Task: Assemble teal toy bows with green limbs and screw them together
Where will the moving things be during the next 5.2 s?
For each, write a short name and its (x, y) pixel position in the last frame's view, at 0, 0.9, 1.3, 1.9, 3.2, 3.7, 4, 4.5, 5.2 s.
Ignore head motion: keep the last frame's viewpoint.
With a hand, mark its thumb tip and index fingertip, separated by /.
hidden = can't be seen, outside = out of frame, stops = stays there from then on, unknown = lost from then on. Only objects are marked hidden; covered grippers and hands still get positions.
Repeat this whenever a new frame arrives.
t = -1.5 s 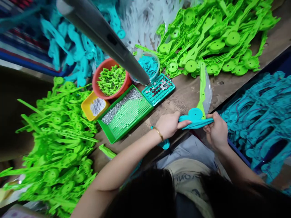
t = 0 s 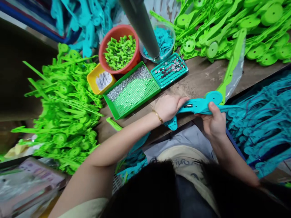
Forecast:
teal toy bow with green limbs: (172, 117) (177, 107) (177, 106) (176, 114) (162, 125) (157, 134) (158, 134) (161, 133) (172, 113)
left hand: (185, 98)/(177, 104) (160, 125)/(151, 127) (163, 124)/(156, 129) (171, 125)/(162, 123) (158, 144)/(156, 137) (159, 153)/(159, 145) (156, 153)/(159, 142) (152, 139)/(156, 129) (163, 124)/(160, 116)
right hand: (208, 102)/(206, 103) (174, 112)/(181, 115) (149, 151)/(158, 149) (145, 159)/(153, 153) (154, 157)/(161, 144) (156, 162)/(163, 152) (163, 155)/(163, 148) (156, 155)/(159, 146) (141, 160)/(145, 156)

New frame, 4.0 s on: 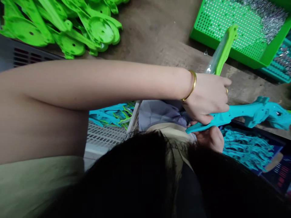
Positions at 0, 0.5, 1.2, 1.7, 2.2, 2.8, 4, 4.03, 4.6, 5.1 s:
teal toy bow with green limbs: (258, 111) (260, 113) (241, 102) (224, 96) (222, 97) (223, 95) (221, 96) (221, 96) (225, 96) (228, 96)
small teal cover piece: hidden hidden hidden hidden outside (267, 99) (252, 99) (251, 99) (248, 100) hidden
left hand: (208, 119)/(212, 112) (217, 104)/(215, 97) (224, 101)/(221, 91) (212, 94)/(209, 85) (211, 94)/(207, 85) (211, 94)/(209, 84) (210, 94)/(207, 84) (210, 94)/(207, 84) (211, 95)/(209, 84) (213, 96)/(208, 85)
right hand: (212, 126)/(204, 119) (209, 121)/(202, 114) (209, 114)/(197, 112) outside outside (271, 99)/(261, 97) (254, 102)/(247, 103) (253, 102)/(247, 103) (249, 102)/(243, 93) (256, 96)/(249, 97)

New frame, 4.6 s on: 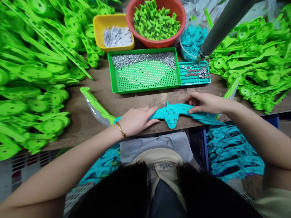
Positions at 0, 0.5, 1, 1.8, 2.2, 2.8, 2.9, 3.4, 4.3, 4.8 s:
teal toy bow with green limbs: (171, 114) (172, 114) (173, 113) (150, 115) (148, 116) (147, 116) (147, 116) (148, 116) (145, 117) (135, 120)
dark grey electric screwdriver: (224, 25) (224, 25) (187, 30) (91, 27) (87, 23) (91, 29) (90, 30) (84, 26) (23, 9) outside
left hand: (158, 120)/(157, 110) (160, 120)/(156, 112) (105, 92)/(96, 89) (96, 88)/(93, 88) (96, 89)/(92, 88) (96, 89)/(90, 87) (96, 89)/(91, 87) (96, 89)/(91, 87) (98, 90)/(92, 87) (99, 89)/(94, 86)
right hand: (188, 112)/(185, 103) (187, 107)/(190, 105) outside (85, 33)/(102, 37) (81, 28)/(100, 31) (85, 33)/(104, 36) (85, 35)/(103, 37) (82, 37)/(100, 37) outside outside/(13, 26)

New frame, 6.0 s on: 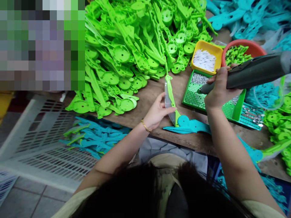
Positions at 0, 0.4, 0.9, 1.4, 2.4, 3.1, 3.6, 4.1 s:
teal toy bow with green limbs: (209, 130) (211, 131) (208, 130) (206, 130) (220, 136) (211, 131) (207, 130) (199, 128)
dark grey electric screwdriver: (249, 73) (258, 76) (250, 71) (246, 71) (216, 89) (252, 72) (249, 117) (232, 127)
left hand: (177, 108)/(170, 94) (181, 109)/(171, 101) (180, 109)/(172, 101) (179, 109)/(172, 101) (181, 108)/(172, 102) (186, 121)/(174, 107) stops
right hand: (225, 69)/(229, 65) (234, 69)/(240, 67) (230, 63)/(232, 64) (225, 65)/(228, 64) (186, 86)/(197, 79) (228, 69)/(231, 68) (238, 101)/(246, 93) (214, 120)/(225, 111)

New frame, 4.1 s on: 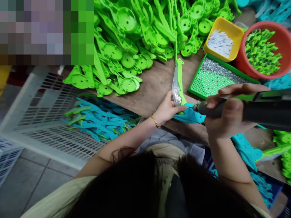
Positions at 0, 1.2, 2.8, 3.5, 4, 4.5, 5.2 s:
teal toy bow with green limbs: (204, 118) (214, 121) (207, 118) (217, 124) (190, 112) (201, 119) (220, 127)
dark grey electric screwdriver: (255, 108) (270, 73) hidden (279, 78) (270, 94) (258, 116) outside
left hand: (190, 108)/(179, 94) (186, 104)/(181, 96) (184, 104)/(180, 100) (176, 116)/(169, 114) (176, 113)/(167, 109) (176, 115)/(167, 110) (182, 107)/(179, 108)
right hand: (231, 100)/(248, 89) (270, 55)/(264, 61) unknown

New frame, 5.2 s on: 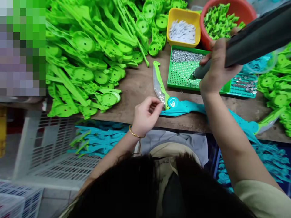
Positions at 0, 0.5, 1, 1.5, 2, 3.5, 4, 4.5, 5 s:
teal toy bow with green limbs: (204, 110) (196, 108) (205, 110) (207, 113) (206, 114) (205, 114) (204, 109) stops
dark grey electric screwdriver: (248, 44) (253, 91) (262, 70) (269, 40) (258, 48) (274, 76) (260, 56) (284, 86) (273, 79)
left hand: (163, 103)/(161, 105) (189, 110)/(186, 100) (188, 113)/(183, 101) (192, 112)/(189, 106) (192, 112)/(188, 105) (188, 110)/(184, 103) (203, 127)/(197, 100) (202, 123)/(196, 100) (202, 122)/(197, 100)
right hand: (232, 32)/(229, 35) (207, 95)/(212, 83) (219, 69)/(226, 57) (233, 40)/(235, 36) (223, 49)/(221, 51) (231, 71)/(238, 62) (221, 53)/(219, 43) (258, 79)/(263, 69) (239, 71)/(248, 63)

